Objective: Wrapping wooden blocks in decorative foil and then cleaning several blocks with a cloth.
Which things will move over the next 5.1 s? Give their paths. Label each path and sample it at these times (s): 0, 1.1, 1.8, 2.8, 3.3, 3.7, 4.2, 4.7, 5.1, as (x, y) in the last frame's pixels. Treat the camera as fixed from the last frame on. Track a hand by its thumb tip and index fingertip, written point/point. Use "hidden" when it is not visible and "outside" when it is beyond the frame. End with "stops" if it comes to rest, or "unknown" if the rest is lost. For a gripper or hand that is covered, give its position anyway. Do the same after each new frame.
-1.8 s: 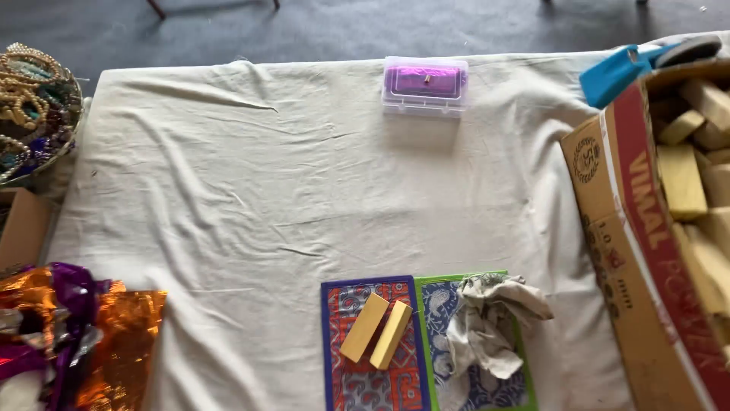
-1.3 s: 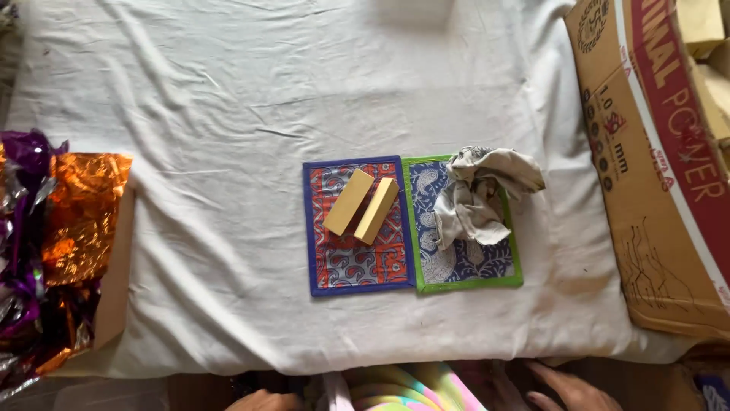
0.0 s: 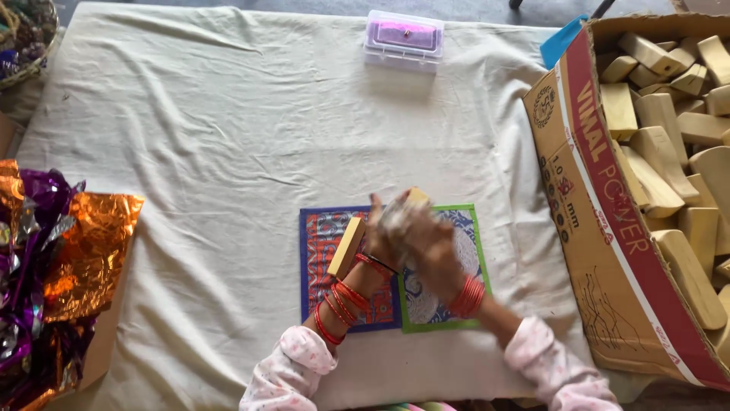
light wooden block: (413, 205) (408, 244) (388, 218) (389, 228) (389, 229) (393, 246) (392, 243) (401, 241) (409, 244)
stained off-white cloth: (397, 220) (415, 207) (364, 252) (371, 252) (366, 262) (399, 226) (408, 223) (425, 214) (432, 208)
left hand: (369, 197)/(411, 191) (405, 220)/(416, 205) (376, 212)/(403, 201) (382, 215)/(392, 199) (349, 201)/(395, 195) (352, 206)/(409, 204) (389, 217)/(407, 202) (401, 224)/(411, 207) (408, 230)/(417, 207)
right hand: (404, 241)/(395, 231) (419, 232)/(410, 218) (386, 272)/(376, 258) (394, 265)/(380, 253) (385, 275)/(375, 263) (411, 245)/(401, 229) (415, 247)/(408, 240) (423, 241)/(422, 222) (424, 235)/(413, 222)

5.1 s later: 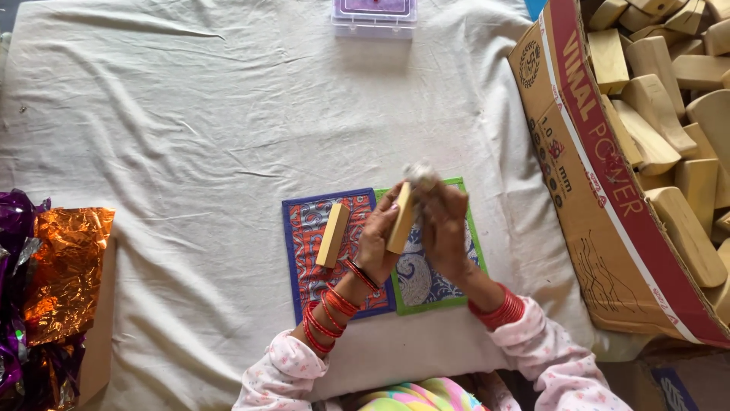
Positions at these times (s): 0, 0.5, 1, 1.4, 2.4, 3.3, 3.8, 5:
light wooden block: (401, 218) (397, 223) (395, 225) (384, 204) (400, 204) (381, 204) (395, 200) (404, 197)
stained off-white cloth: (420, 179) (409, 187) (409, 189) (361, 243) (380, 230) (360, 240) (373, 228) (376, 227)
left hand: (395, 207)/(403, 181) (391, 205)/(399, 175) (374, 195)/(398, 187) (344, 186)/(380, 171) (383, 201)/(392, 174) (361, 195)/(378, 176) (354, 191)/(392, 176) (374, 186)/(388, 159)
right hand: (413, 210)/(400, 198) (401, 224)/(394, 212) (409, 222)/(398, 213) (380, 265)/(370, 254) (398, 244)/(384, 229) (391, 264)/(367, 251) (393, 258)/(377, 242) (398, 248)/(383, 231)

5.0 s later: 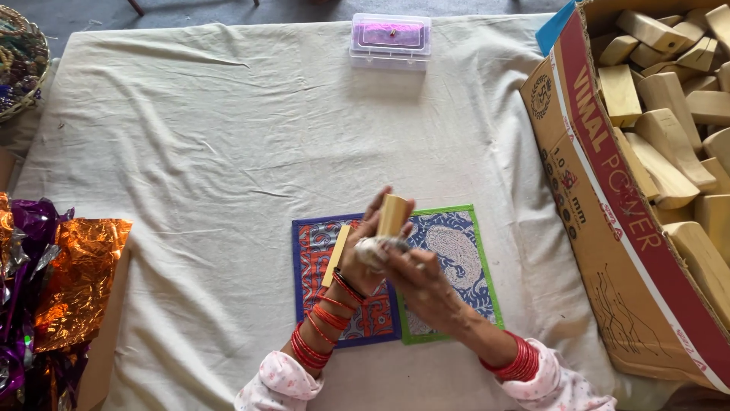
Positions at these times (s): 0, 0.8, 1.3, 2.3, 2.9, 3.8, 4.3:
light wooden block: (391, 220) (404, 249) (391, 250) (386, 225) (415, 248) stops
light wooden block: (336, 255) (336, 255) (336, 255) (336, 255) (336, 255) (402, 223) (379, 229)
stained off-white cloth: (375, 251) (419, 206) (403, 220) (365, 262) (466, 204) (382, 249) (374, 256)
left hand: (374, 212)/(388, 187) (397, 227)/(408, 212) (382, 217)/(407, 219) (373, 212)/(386, 198) (421, 233)/(413, 207) (368, 203)/(404, 194) (329, 218)/(377, 200)
right hand: (397, 273)/(382, 255) (424, 236)/(413, 208) (418, 247)/(408, 221) (390, 282)/(371, 268) (468, 224)/(481, 177) (403, 270)/(385, 253) (395, 282)/(377, 264)

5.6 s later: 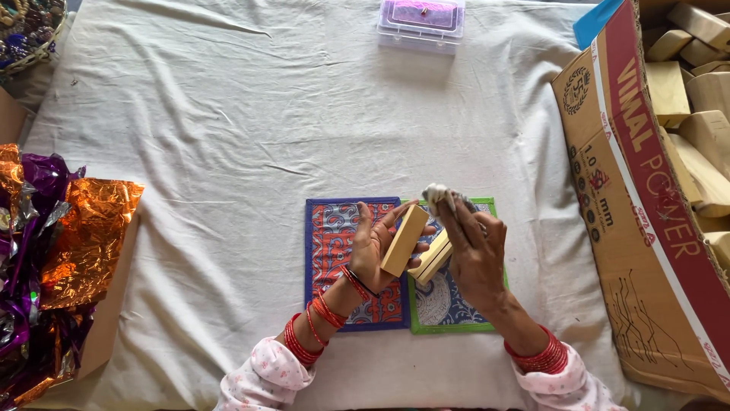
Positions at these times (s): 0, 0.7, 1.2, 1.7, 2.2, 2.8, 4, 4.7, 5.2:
light wooden block: (404, 240) (402, 221) (408, 235) (409, 228) (389, 228) (401, 222) (399, 237) (408, 223) (404, 235)
stained off-white cloth: (439, 198) (391, 249) (470, 194) (394, 255) (380, 270) (392, 248) (403, 238) (394, 245) (395, 238)
left hand: (357, 204)/(415, 201) (343, 203)/(402, 191) (415, 243)/(423, 201) (392, 226)/(412, 212) (379, 216)/(387, 198) (366, 208)/(406, 199) (390, 225)/(413, 202) (391, 220)/(408, 193) (383, 217)/(412, 198)
right hand: (448, 231)/(440, 208) (405, 274)/(388, 258) (480, 222)/(476, 187) (414, 270)/(399, 255) (400, 287)/(382, 273) (407, 266)/(397, 250) (420, 258)/(418, 232) (405, 266)/(389, 251) (412, 262)/(397, 247)

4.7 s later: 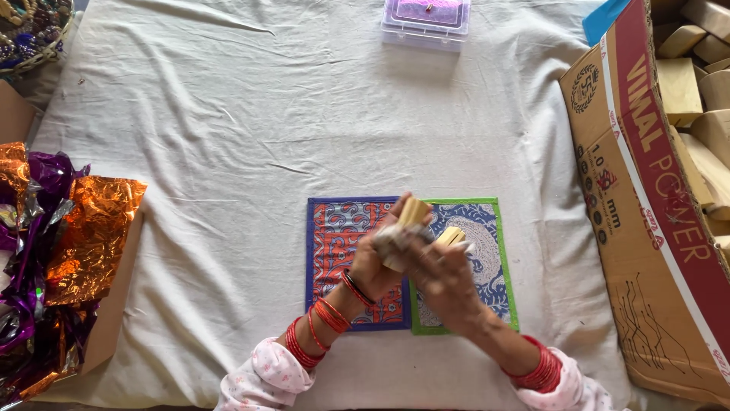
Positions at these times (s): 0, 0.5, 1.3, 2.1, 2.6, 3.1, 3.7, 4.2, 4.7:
light wooden block: (409, 221) (407, 233) (407, 254) (401, 228) (405, 229) (398, 225) (407, 247) (399, 232) (399, 228)
stained off-white cloth: (396, 244) (398, 237) (426, 215) (389, 262) (391, 261) (379, 265) (434, 207) (388, 273) (379, 273)
left hand: (393, 219)/(411, 192) (385, 216)/(415, 197) (370, 212)/(428, 213) (344, 208)/(403, 198) (383, 221)/(409, 205) (377, 219)/(402, 201) (383, 217)/(422, 212) (386, 229)/(415, 213) (386, 221)/(398, 194)
right hand: (407, 265)/(391, 249) (414, 261)/(399, 245) (443, 241)/(426, 214) (395, 294)/(379, 280) (410, 284)/(387, 270) (405, 281)/(381, 274) (453, 236)/(439, 201) (405, 290)/(384, 277) (397, 292)/(375, 280)

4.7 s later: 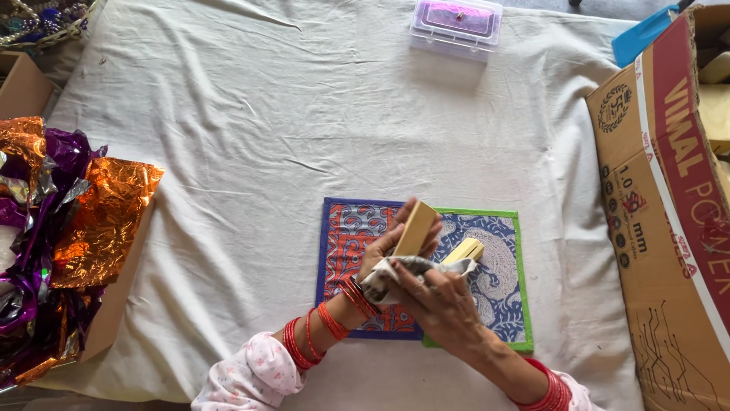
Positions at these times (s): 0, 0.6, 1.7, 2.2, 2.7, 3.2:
light wooden block: (414, 232) (413, 229) (405, 234) (422, 244) (414, 239) (398, 241)
stained off-white cloth: (391, 276) (394, 264) (378, 278) (402, 271) (395, 266) (465, 215)
left hand: (402, 224)/(415, 197) (397, 225)/(415, 200) (379, 214)/(410, 195) (366, 213)/(422, 209) (353, 213)/(416, 211) (404, 235)/(407, 217)
right hand: (408, 297)/(387, 283) (405, 280)/(393, 257) (403, 297)/(378, 280) (417, 290)/(398, 273) (411, 291)/(391, 275) (473, 245)/(471, 213)

